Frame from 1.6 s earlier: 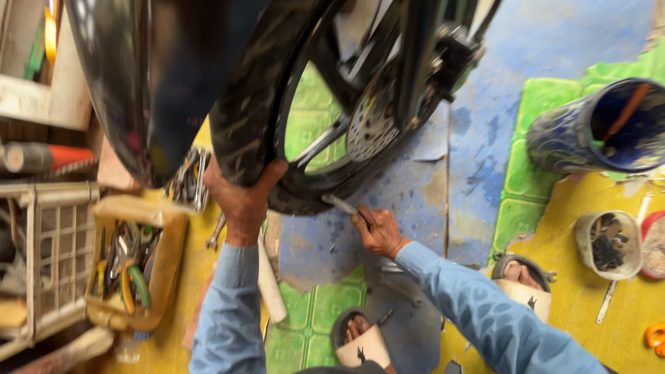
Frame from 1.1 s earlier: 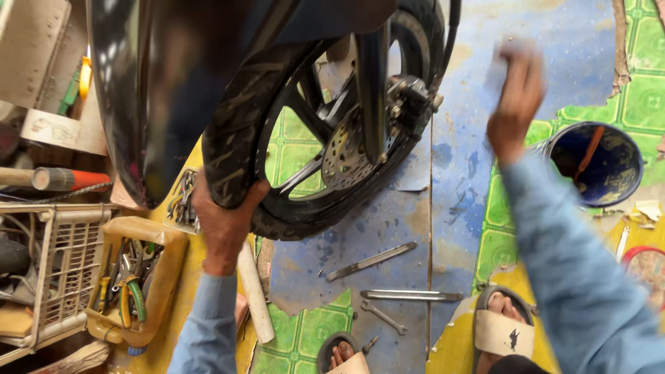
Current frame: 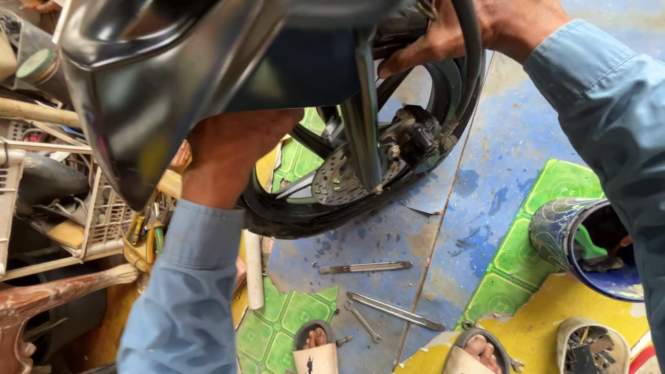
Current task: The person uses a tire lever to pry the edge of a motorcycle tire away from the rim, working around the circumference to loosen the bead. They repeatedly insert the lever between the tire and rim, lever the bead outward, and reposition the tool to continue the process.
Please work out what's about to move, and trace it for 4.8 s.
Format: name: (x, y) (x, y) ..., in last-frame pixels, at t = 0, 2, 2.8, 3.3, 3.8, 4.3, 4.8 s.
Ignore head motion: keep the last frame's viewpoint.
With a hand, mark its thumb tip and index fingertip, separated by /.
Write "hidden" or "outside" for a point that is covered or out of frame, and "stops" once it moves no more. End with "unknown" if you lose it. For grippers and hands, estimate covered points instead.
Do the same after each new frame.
flat metal tire lever: (365, 268) (359, 272) outside outside (395, 237) (377, 207) (372, 206)
motorcycle wheel with black tire: (348, 135) (305, 200) (322, 157) (317, 152) (336, 136) (327, 139) (326, 143)
left hand: (205, 52)/(261, 21) (274, 165)/(244, 154) (274, 154)/(246, 135) (268, 157)/(224, 125) (326, 228)/(324, 209) (330, 235)/(327, 216) (327, 233)/(331, 221)
right hand: (395, 77)/(393, 31) (379, 286)/(374, 266) outside (650, 234)/(660, 230) (423, 241)/(426, 229) (399, 199)/(407, 201) (390, 206)/(393, 199)

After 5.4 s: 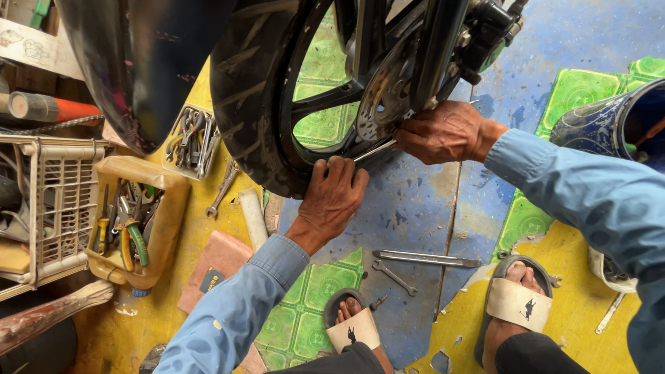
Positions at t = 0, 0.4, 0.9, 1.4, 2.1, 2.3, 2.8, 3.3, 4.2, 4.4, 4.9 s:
flat metal tire lever: (398, 140) (394, 141) (392, 148) (384, 147) (395, 155) (391, 160) (391, 189) (382, 195) (362, 205) (357, 204) (344, 206)
motorcycle wheel with black tire: (327, 85) (330, 78) (328, 79) (337, 78) (334, 80) (336, 81) (331, 87) (328, 110) (325, 138) (324, 123) (333, 97)
left hand: (346, 187)/(350, 180) (335, 183)/(331, 160) (337, 185)/(338, 171) (308, 154)/(263, 125) (313, 152)/(269, 129) (312, 151)/(273, 128) (304, 143)/(268, 127) (299, 140)/(267, 118) (302, 130)/(267, 110) (298, 130)/(265, 97) (298, 151)/(252, 110)
right hand: (402, 150)/(405, 134) (390, 150)/(405, 141) (385, 156)/(401, 146) (398, 141)/(404, 138) (397, 162)/(420, 155) (389, 171)/(414, 170) (393, 195)/(406, 202) (389, 205)/(394, 215) (369, 216)/(371, 228) (362, 218)/(365, 231) (347, 218)/(346, 231)

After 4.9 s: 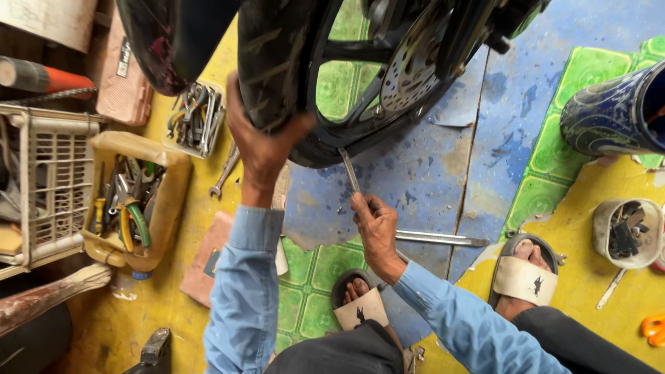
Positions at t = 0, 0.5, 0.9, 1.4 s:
flat metal tire lever: (354, 184) (337, 183) (341, 173) (361, 202)
left hand: (315, 120)/(267, 75) (328, 152)/(311, 132) (323, 147)/(312, 130) (312, 135)/(290, 98)
right hand: (356, 197)/(354, 211) (332, 196)/(329, 210) (339, 180)/(342, 187) (370, 181)/(376, 149)

